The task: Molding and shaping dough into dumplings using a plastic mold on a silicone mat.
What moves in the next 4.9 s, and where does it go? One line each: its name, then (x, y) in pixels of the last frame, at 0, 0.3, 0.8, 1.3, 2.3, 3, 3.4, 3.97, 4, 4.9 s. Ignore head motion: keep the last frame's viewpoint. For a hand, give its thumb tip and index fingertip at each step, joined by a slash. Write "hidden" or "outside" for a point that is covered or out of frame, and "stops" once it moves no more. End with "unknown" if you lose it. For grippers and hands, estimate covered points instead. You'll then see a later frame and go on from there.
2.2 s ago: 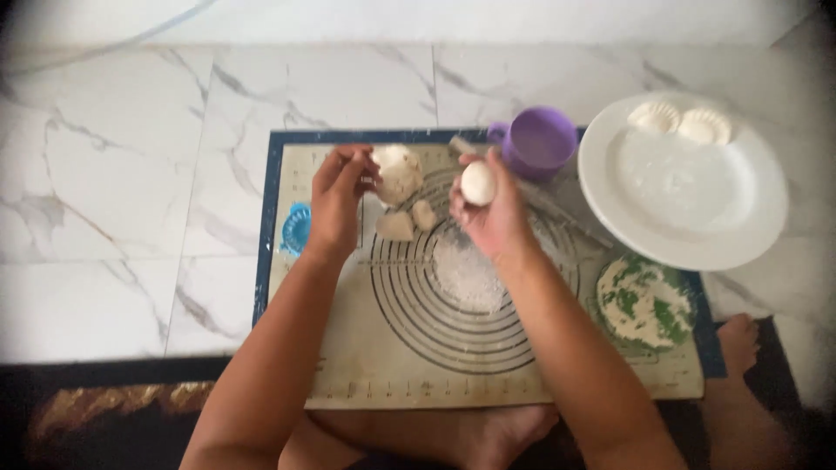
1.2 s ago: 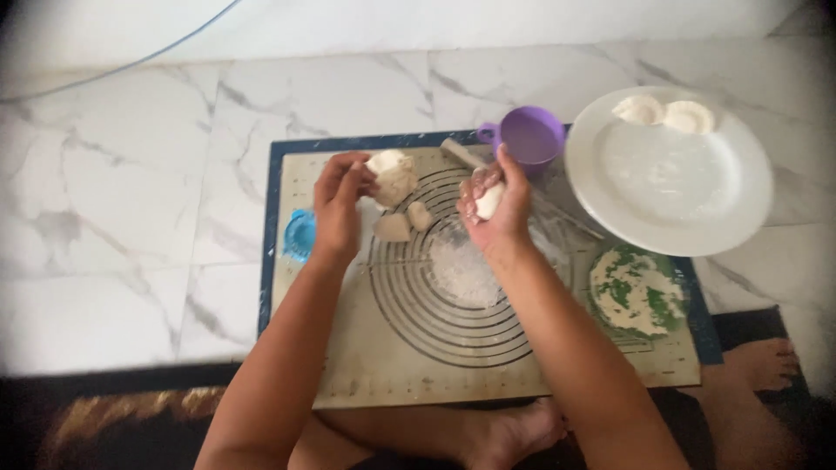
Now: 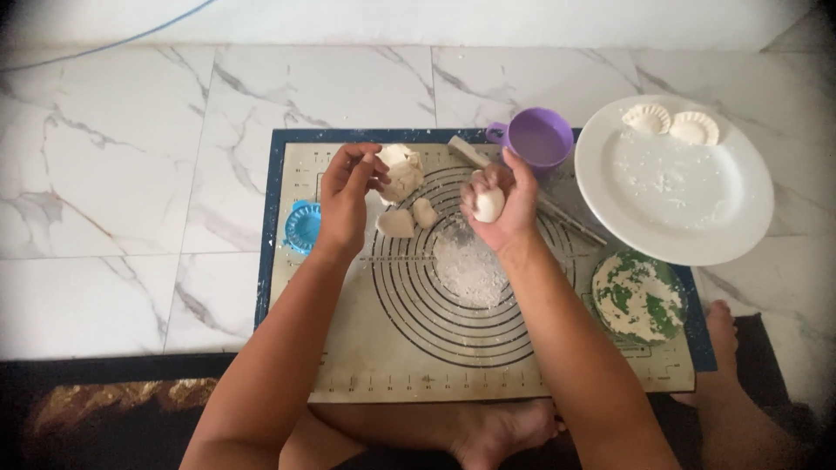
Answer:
small smooth white dough piece: (489, 205) (477, 206) (441, 209) (430, 192) hidden (368, 180) (365, 194) (362, 194) (363, 195) (351, 173)
left hand: (367, 157)/(380, 150) (413, 191)/(420, 169) (465, 227)/(451, 176) (450, 203)/(435, 150) (448, 202)/(450, 201) (379, 166)/(381, 163) (362, 177)/(359, 158) (358, 157)/(342, 165) (357, 157)/(340, 165) (328, 139)/(334, 146)
right hand: (513, 150)/(501, 185) (505, 149)/(482, 184) (530, 150)/(470, 131) (566, 158)/(499, 125) (531, 172)/(474, 123) (536, 144)/(493, 116) (533, 146)/(493, 118) (502, 161)/(473, 126) (501, 160)/(473, 127) (501, 156)/(459, 145)

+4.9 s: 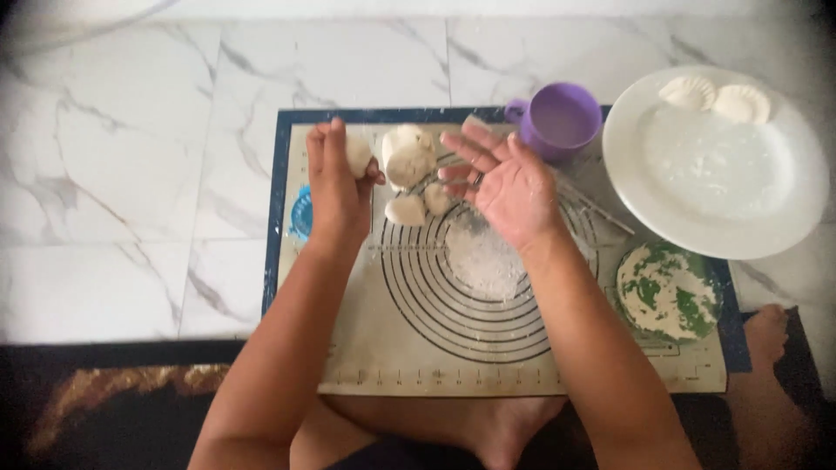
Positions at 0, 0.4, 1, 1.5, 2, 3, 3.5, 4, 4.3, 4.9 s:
small smooth white dough piece: (355, 155) (346, 147) (340, 154) (414, 152) (403, 147) (433, 171) (499, 181) (500, 148) (509, 160) (501, 157)
left hand: (330, 119)/(337, 127) (327, 114)/(345, 118) (320, 113)/(332, 137) (415, 153)/(412, 127) (389, 136)/(400, 117) (462, 205)/(433, 131) (401, 154)/(385, 96) (412, 144)/(406, 119) (407, 142)/(411, 137) (403, 143)/(406, 136)
right hand: (518, 134)/(471, 124) (520, 132)/(474, 121) (513, 130)/(470, 121) (529, 149)/(497, 97) (537, 137)/(525, 97) (472, 148)/(421, 157) (510, 133)/(497, 161) (523, 124)/(502, 124) (526, 117)/(507, 132) (510, 131)/(499, 129)

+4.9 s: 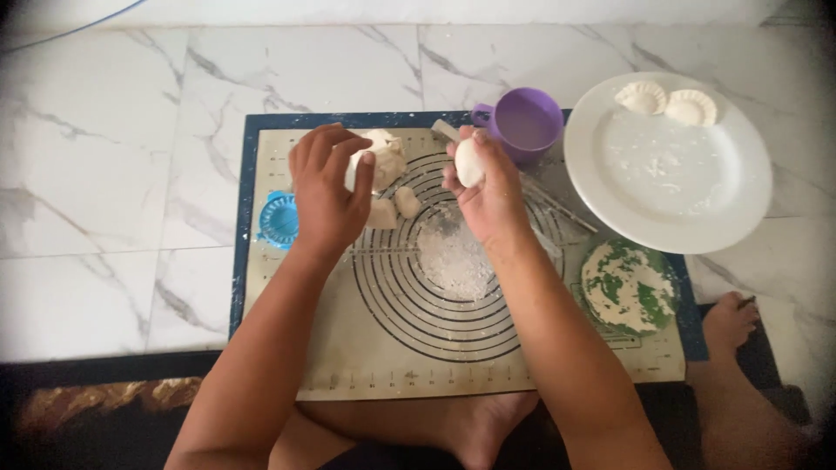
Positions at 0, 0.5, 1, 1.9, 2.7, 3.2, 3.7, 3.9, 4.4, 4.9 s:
small smooth white dough piece: (469, 163) (496, 181) (478, 172) (483, 187) (479, 197) (486, 182) (469, 167) (483, 180) (492, 174) (486, 168)
right hand: (477, 138)/(466, 136) (518, 126)/(500, 169) (498, 131)/(478, 143) (495, 140)/(489, 169) (491, 137)/(490, 185) (505, 134)/(480, 169) (476, 136)/(467, 134) (498, 134)/(485, 158) (511, 132)/(492, 150) (497, 130)/(482, 136)

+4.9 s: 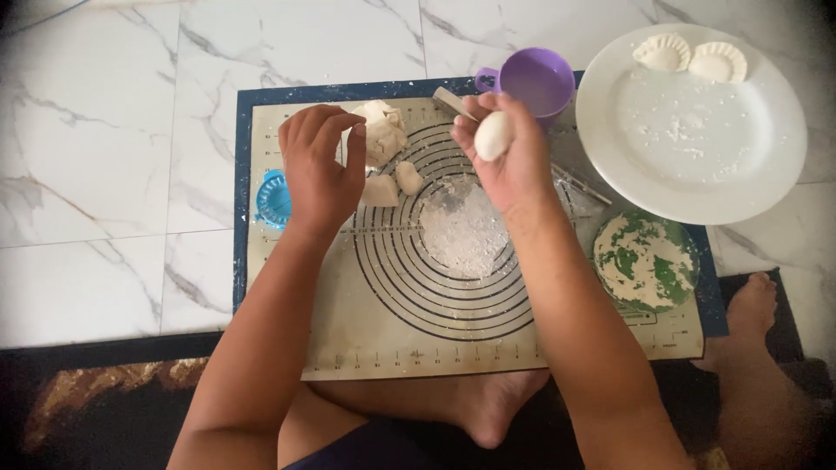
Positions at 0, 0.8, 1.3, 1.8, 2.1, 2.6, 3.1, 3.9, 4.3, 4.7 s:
small smooth white dough piece: (492, 136) (444, 130) (412, 144) (407, 141) (408, 141) (420, 136) (418, 136) (425, 138) (430, 156) (428, 159)
left hand: (355, 121)/(364, 121) (406, 149)/(402, 116) (407, 157)/(409, 125) (413, 154)/(405, 126) (418, 151)/(403, 119) (421, 156)/(398, 108) (421, 152)/(395, 111) (425, 160)/(391, 110) (428, 166)/(406, 130) (426, 169)/(406, 132)
right hand: (503, 92)/(487, 100) (454, 125)/(456, 105) (405, 174)/(419, 112) (404, 169)/(421, 110) (420, 145)/(424, 101) (421, 141)/(422, 127) (412, 137)/(414, 133) (430, 124)/(426, 130) (420, 141)/(425, 149) (421, 138)/(422, 150)

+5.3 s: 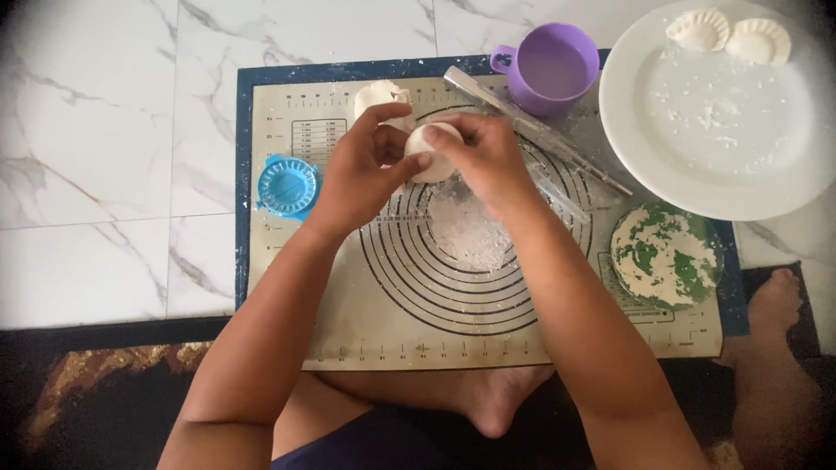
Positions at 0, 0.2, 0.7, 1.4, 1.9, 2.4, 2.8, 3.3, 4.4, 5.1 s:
left hand: (426, 164)/(408, 111) (424, 165)/(406, 114) (415, 150)/(393, 98) (419, 154)/(400, 115) (423, 153)/(398, 105) (421, 157)/(400, 102) (420, 163)/(406, 117) (421, 154)/(402, 121) stops
right hand: (423, 131)/(425, 132) (415, 140)/(422, 141) (419, 134)/(423, 133) (420, 137)/(422, 138) (426, 124)/(423, 123) (428, 125)/(431, 119) (421, 138)/(426, 140) (425, 134)/(433, 146) (424, 132)/(432, 153) (423, 133)/(423, 150)

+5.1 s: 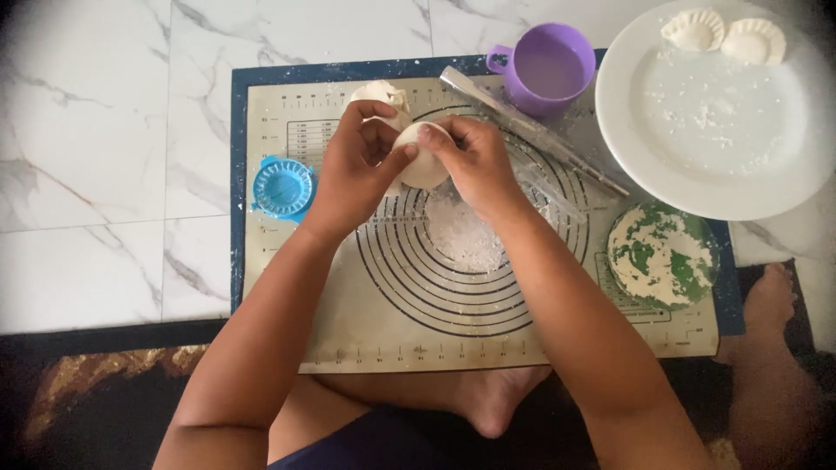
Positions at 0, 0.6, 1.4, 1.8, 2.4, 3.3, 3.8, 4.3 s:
small smooth white dough piece: (422, 155) (421, 158) (427, 147) (425, 147) (427, 146) (454, 122) (423, 128) (410, 137)
left hand: (412, 151)/(392, 117) (415, 153)/(395, 112) (412, 150)/(394, 107) (416, 150)/(397, 106) (409, 147)/(395, 114) (375, 117)/(375, 101) (416, 139)/(405, 119) (413, 145)/(399, 122)
right hand: (417, 128)/(418, 146) (416, 130)/(418, 141) (419, 118)/(421, 120) (420, 121)/(424, 125) (432, 113)/(431, 128) (457, 115)/(460, 90) (422, 124)/(429, 108) (410, 147)/(419, 119)

